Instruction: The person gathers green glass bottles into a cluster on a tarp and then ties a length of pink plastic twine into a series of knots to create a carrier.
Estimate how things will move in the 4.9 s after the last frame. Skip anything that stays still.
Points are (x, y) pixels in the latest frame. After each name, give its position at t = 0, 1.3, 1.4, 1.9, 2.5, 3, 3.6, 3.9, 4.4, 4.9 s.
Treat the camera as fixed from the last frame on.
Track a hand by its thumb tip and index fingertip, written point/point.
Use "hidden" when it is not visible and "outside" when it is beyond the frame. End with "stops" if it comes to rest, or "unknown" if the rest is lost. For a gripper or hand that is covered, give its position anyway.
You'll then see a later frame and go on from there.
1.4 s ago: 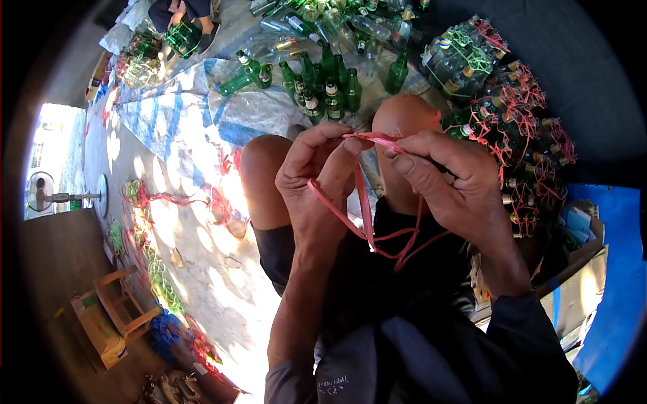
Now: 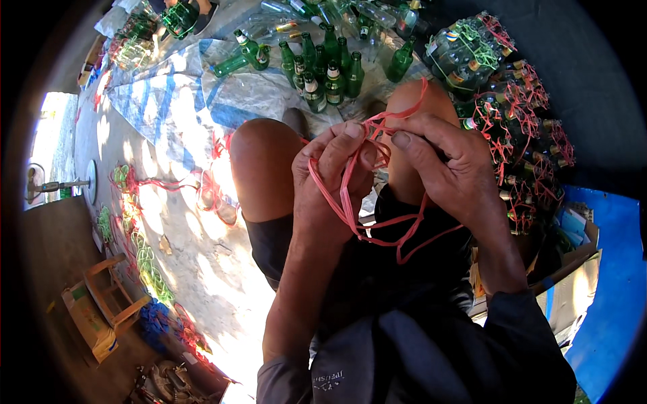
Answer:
pink plastic twine: (349, 187) (371, 242) (371, 242) (375, 249) (394, 211) (384, 212) (364, 243) (367, 213) (367, 216) (366, 222)
left hand: (353, 126)/(369, 149) (364, 159)/(361, 151) (364, 160)/(362, 152) (360, 160)/(368, 148) (383, 172)/(381, 160) (367, 164)/(380, 161) (358, 168)/(376, 179) (364, 174)/(385, 177) (362, 171)/(376, 159) (357, 170)/(373, 158)
right hand: (403, 136)/(393, 124) (410, 125)/(405, 130) (409, 127)/(405, 132) (416, 127)/(408, 117) (390, 148)/(383, 150) (391, 149)/(384, 147) (393, 136)/(391, 139) (390, 135)/(387, 139) (380, 167)/(369, 135) (383, 172)/(372, 143)

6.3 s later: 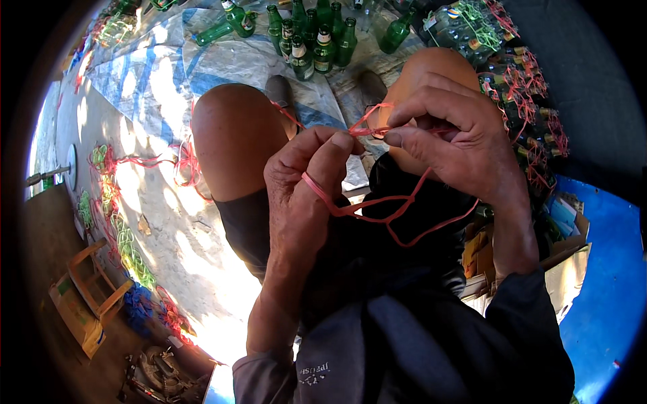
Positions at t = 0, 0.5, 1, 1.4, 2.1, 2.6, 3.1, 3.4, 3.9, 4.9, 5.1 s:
pink plastic twine: (369, 203) (347, 191) (354, 197) (362, 190) (368, 186) (374, 189) (370, 191) (367, 192) (376, 184) (421, 197) (420, 203)
left hand: (339, 133)/(355, 151) (340, 129)/(346, 118) (361, 129)/(360, 117) (361, 126)/(363, 130) (362, 123)/(371, 135) (375, 127)/(378, 136) (374, 128)/(377, 136) (368, 133)/(372, 131) (365, 142)/(362, 126) (364, 148)/(362, 140) (369, 152)/(367, 144)
right hand: (396, 136)/(401, 126) (396, 126)/(403, 127) (382, 124)/(380, 137) (381, 127)/(378, 130) (402, 126)/(397, 120) (403, 115)/(397, 115) (396, 113)/(391, 110) (405, 118)/(405, 98) (387, 192)/(395, 173) (424, 129)/(410, 137) (408, 142)/(394, 153)

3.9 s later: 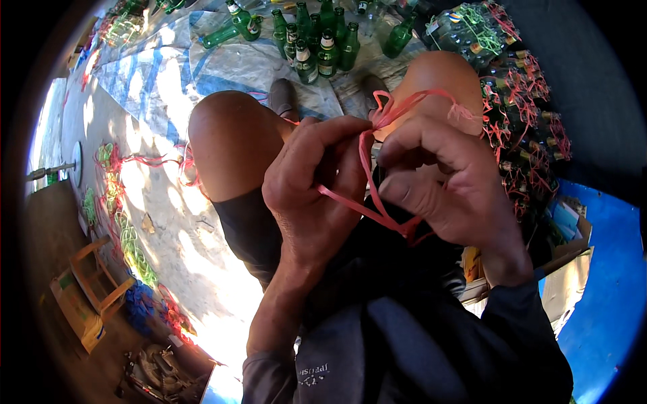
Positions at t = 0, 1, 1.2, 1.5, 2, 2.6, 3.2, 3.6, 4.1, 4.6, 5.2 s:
pink plastic twine: (371, 182) (416, 194) (415, 201) (405, 194) (402, 210) (405, 185) (416, 188) (412, 182) (406, 156) (454, 124) (460, 102)
left hand: (360, 141)/(358, 125) (361, 147)/(358, 139) (365, 151)/(363, 143) (368, 158)/(366, 151) (360, 165)/(354, 168) (359, 165)/(354, 163) (365, 178)/(359, 171) (360, 178)/(356, 169) (375, 195)/(374, 165) (369, 204)/(369, 180) (361, 202)/(366, 184)
right hand: (380, 188)/(389, 170) (418, 128)/(405, 136) (402, 141)/(389, 152) (410, 131)/(401, 159) (411, 147)/(402, 173) (408, 141)/(379, 169) (402, 142)/(382, 158) (400, 135)/(383, 150) (441, 139)/(417, 137) (539, 110)/(515, 88) (589, 117)/(582, 101)

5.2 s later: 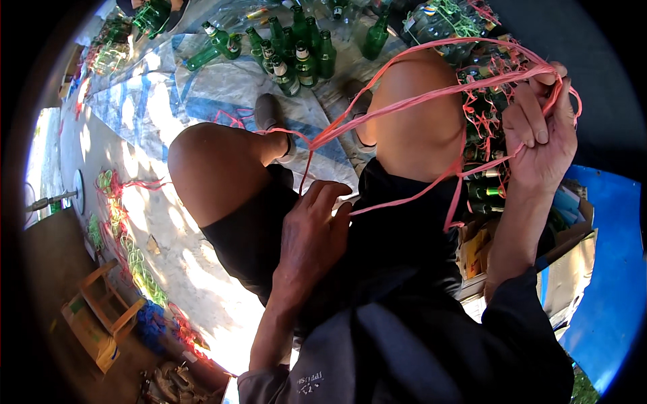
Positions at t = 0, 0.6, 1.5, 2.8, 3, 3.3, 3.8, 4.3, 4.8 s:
pink plastic twine: (425, 98) (454, 153) (481, 173) (453, 106) (418, 97) (383, 114) (386, 139) (405, 137) (398, 115)
left hand: (344, 209)/(345, 192) (302, 177)/(300, 138) (366, 112)/(366, 101) unknown
right hand: (570, 91)/(559, 75) (585, 117)/(574, 99) (558, 130)/(535, 127) (534, 102)/(518, 90) (526, 97)/(505, 83) (518, 94)/(498, 81) (499, 90)/(476, 79) (493, 91)/(472, 83) (487, 101)/(462, 84)

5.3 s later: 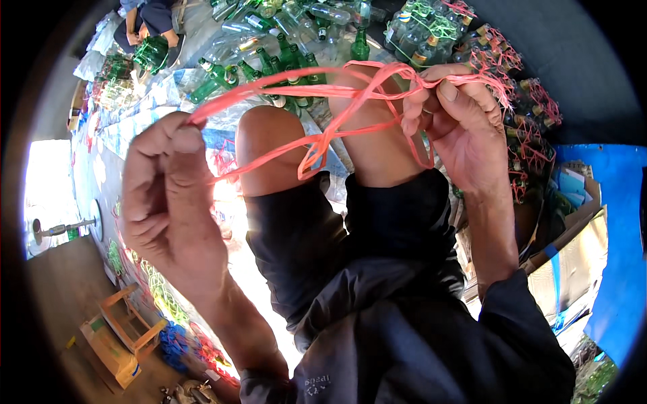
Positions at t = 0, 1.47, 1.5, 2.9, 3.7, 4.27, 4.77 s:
pink plastic twine: (344, 96) (348, 102) (348, 103) (329, 140) (309, 98) (312, 103) (322, 123)
left hand: (183, 133)/(187, 121) (269, 114)/(284, 114) (271, 115)/(287, 112) (252, 150)/(262, 147) (188, 162)/(204, 152) (168, 179)/(184, 169) (162, 199)/(175, 181)
right hand: (450, 86)/(427, 79) (321, 126)/(306, 114) (319, 126)/(303, 112) (379, 107)/(360, 113) (413, 117)/(398, 115) (463, 72)/(444, 55) (563, 84)/(562, 51)

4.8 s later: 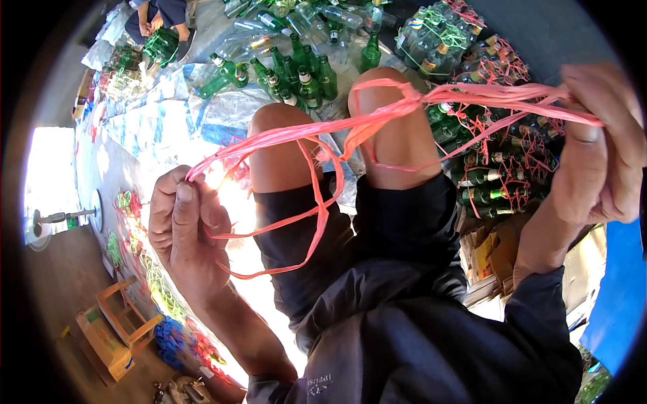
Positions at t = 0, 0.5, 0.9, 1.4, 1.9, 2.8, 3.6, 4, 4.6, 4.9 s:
pink plastic twine: (359, 121) (367, 141) (329, 171) (324, 179) (320, 166) (313, 185) (352, 135) (344, 183) (317, 177) (324, 184)
left hand: (176, 188)/(191, 170) (186, 197)/(198, 178) (207, 195)/(216, 179) (236, 187)/(249, 170) (224, 178)/(259, 154) (209, 186)/(226, 161) (240, 185)/(244, 160) (251, 191)/(257, 160) (259, 207)/(275, 167) (273, 203)/(282, 176)

